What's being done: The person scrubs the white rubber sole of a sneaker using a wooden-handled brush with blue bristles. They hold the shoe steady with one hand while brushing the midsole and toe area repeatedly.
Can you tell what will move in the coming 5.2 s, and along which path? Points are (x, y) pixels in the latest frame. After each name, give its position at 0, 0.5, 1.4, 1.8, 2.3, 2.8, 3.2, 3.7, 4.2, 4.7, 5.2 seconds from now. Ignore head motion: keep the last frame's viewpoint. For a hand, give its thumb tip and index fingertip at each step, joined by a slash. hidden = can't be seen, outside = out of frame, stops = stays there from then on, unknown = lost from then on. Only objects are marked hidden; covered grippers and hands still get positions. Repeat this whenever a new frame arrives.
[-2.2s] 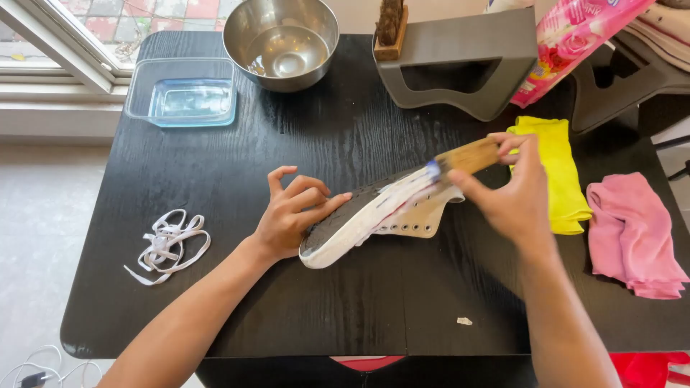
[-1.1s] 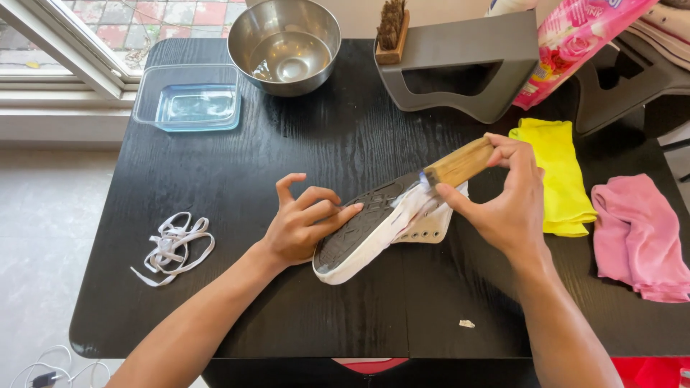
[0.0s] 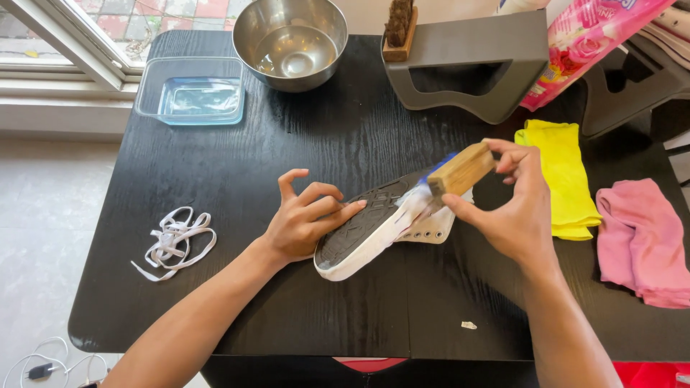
white high-top sneaker: (388, 221) (386, 220) (388, 221) (388, 219) (388, 216) (386, 213) (387, 219) (385, 215) (389, 206) (391, 202) (388, 198)
wooden brush with blue bristles: (459, 171) (445, 182) (445, 184) (455, 179) (469, 171) (448, 179) (454, 176) (450, 170) (466, 154) (477, 149) (484, 144)
left hand: (345, 204)/(359, 205) (345, 205)/(359, 205) (347, 208)/(360, 208) (345, 204)/(359, 203) (344, 202)/(359, 197) (344, 202)/(358, 194) (343, 202)/(361, 200) (342, 201)/(358, 196) (345, 208)/(354, 190) (348, 213)/(351, 188) (347, 213)/(350, 186)
right hand: (447, 200)/(504, 173) (432, 212)/(488, 183) (436, 215)/(494, 179) (439, 211)/(498, 176) (452, 196)/(504, 165) (432, 208)/(479, 176) (438, 203)/(487, 173) (442, 205)/(500, 177) (449, 194)/(501, 168) (463, 187)/(506, 165) (471, 182)/(509, 161)

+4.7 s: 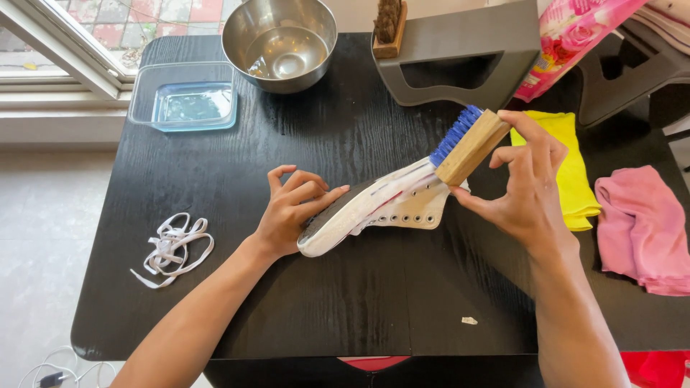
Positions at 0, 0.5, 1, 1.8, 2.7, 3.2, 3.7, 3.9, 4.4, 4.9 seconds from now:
white high-top sneaker: (386, 202) (383, 198) (384, 202) (381, 220) (380, 218) (367, 219) (360, 214) (369, 208) (367, 190) (354, 183)
wooden brush with blue bristles: (469, 145) (476, 140) (485, 141) (440, 176) (431, 181) (404, 204) (402, 193) (409, 174) (397, 143) (364, 146)
left hand: (343, 214)/(345, 189) (342, 214)/(344, 187) (341, 216)/(344, 191) (338, 206)/(353, 201) (332, 202)/(353, 200) (341, 205)/(352, 195) (348, 210)/(351, 186) (341, 206)/(352, 187) (340, 210)/(338, 178) (339, 204)/(335, 179)
right hand: (458, 184)/(499, 160) (465, 179)/(502, 157) (477, 169)/(523, 140) (433, 205)/(466, 157) (422, 204)/(440, 166) (396, 243)/(418, 191) (390, 226)/(413, 174) (408, 187)/(417, 148) (390, 153)/(399, 117) (345, 166)/(364, 120)

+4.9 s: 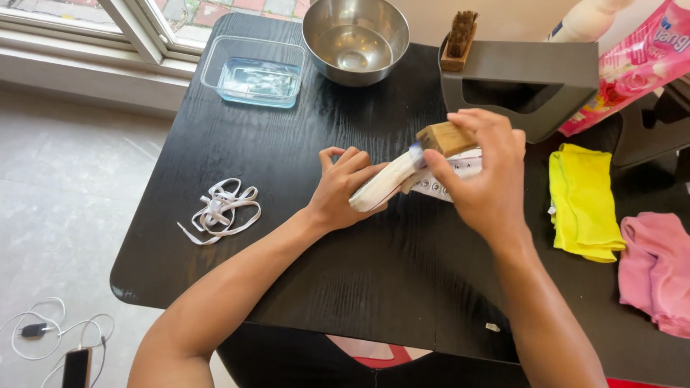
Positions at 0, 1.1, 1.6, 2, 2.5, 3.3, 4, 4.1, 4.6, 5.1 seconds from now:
white high-top sneaker: (408, 177) (423, 175) (465, 171) (429, 188) (423, 191) (423, 201) (417, 207) (425, 205) stops
wooden brush with blue bristles: (445, 139) (389, 172) (387, 178) (410, 174) (473, 159) (481, 165) (467, 176) (484, 164) stops
left hand: (389, 195)/(390, 170) (384, 194)/(374, 183) (389, 193)/(389, 178) (387, 195)/(389, 175) (390, 201)/(396, 176) (395, 211)/(396, 184) (394, 202)/(400, 188) (395, 201)/(401, 188) (396, 207)/(398, 186) (390, 200)/(401, 180)
right hand: (424, 155)/(450, 116) (359, 212)/(380, 151) (362, 214)/(375, 161) (382, 210)/(404, 150) (450, 177)/(476, 138) (457, 186)/(479, 147) (450, 201)/(468, 157) (461, 184)/(485, 145) (464, 188)/(489, 144) (472, 204)/(483, 158)

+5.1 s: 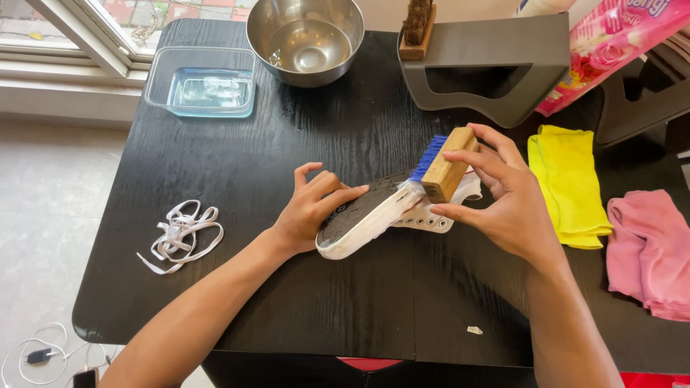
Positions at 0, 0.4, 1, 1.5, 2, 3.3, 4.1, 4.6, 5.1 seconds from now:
wooden brush with blue bristles: (445, 163) (464, 149) (475, 148) (476, 148) (447, 167) (434, 183) (432, 188) (473, 158) (492, 149)
right hand: (436, 210)/(443, 159) (441, 192)/(467, 146) (467, 190)/(486, 159) (464, 171)/(510, 149) (438, 193)/(488, 169) (431, 209)/(470, 185) (429, 219)/(469, 191) (449, 181)/(502, 162) (471, 167)/(521, 155)

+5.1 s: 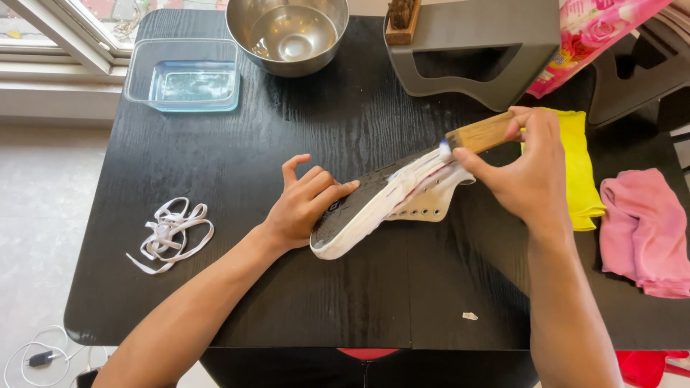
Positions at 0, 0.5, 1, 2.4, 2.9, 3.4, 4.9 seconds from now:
wooden brush with blue bristles: (482, 134) (452, 154) (439, 161) (432, 163) (431, 167) (453, 154) (447, 152)
right hand: (462, 153)/(512, 139) (431, 184)/(480, 161) (427, 194)/(471, 165) (422, 194)/(465, 170) (425, 197)/(468, 169) (439, 184)/(489, 162) (432, 180)/(483, 162)

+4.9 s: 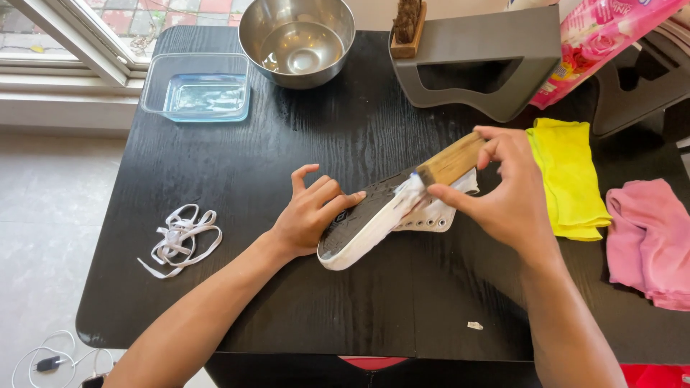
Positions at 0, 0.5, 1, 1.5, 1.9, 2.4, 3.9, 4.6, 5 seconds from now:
white high-top sneaker: (392, 212) (382, 212) (396, 207) (395, 201) (395, 199) (396, 197) (388, 213) (386, 213) (382, 214)
wooden brush with blue bristles: (451, 162) (429, 183) (486, 142) (473, 137) (489, 132) (503, 132) (444, 167) (438, 176) (423, 187)
right hand: (435, 188)/(485, 172) (418, 220)/(467, 196) (462, 166)/(512, 158) (464, 166)/(508, 158) (474, 174)/(516, 149) (484, 171)/(518, 154) (431, 201)/(476, 178) (433, 212)/(477, 186) (424, 222)/(463, 195)

